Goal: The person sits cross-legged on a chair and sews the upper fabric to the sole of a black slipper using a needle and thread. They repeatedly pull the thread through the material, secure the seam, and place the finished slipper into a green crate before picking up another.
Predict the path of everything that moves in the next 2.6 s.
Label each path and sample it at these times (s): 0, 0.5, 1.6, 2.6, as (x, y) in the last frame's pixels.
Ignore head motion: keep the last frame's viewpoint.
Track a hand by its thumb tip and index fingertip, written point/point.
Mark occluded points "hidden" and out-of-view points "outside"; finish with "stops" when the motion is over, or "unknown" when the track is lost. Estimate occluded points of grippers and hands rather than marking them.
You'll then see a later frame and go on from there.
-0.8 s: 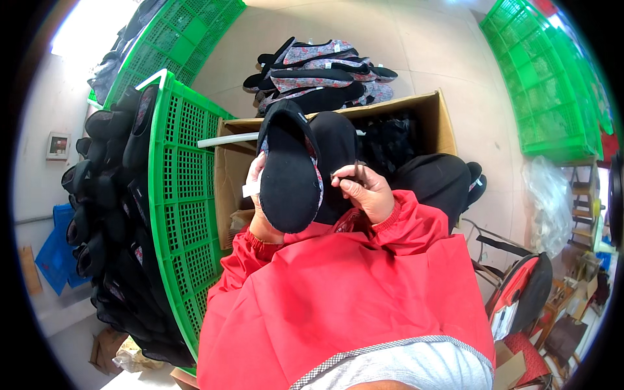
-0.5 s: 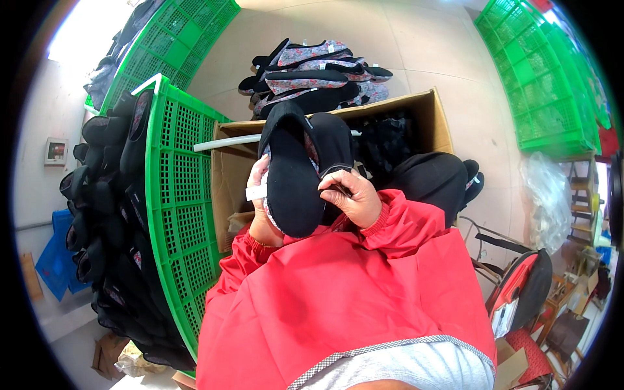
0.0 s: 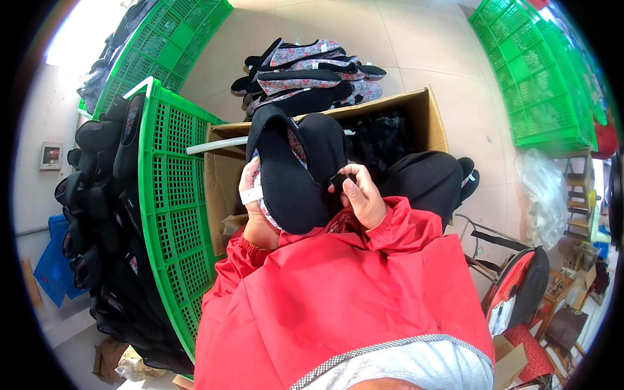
black slipper with floral lining: (288, 173) (282, 171) (285, 169) (376, 144)
small dark thread snips: (338, 180) (328, 194) (348, 174) hidden
left hand: (256, 158)/(276, 150) (250, 161)/(270, 153) (257, 164)/(260, 158) (348, 111)/(359, 116)
right hand: (345, 180)/(341, 173) (330, 198)/(325, 195) (354, 175)/(350, 173) (390, 182)/(402, 157)

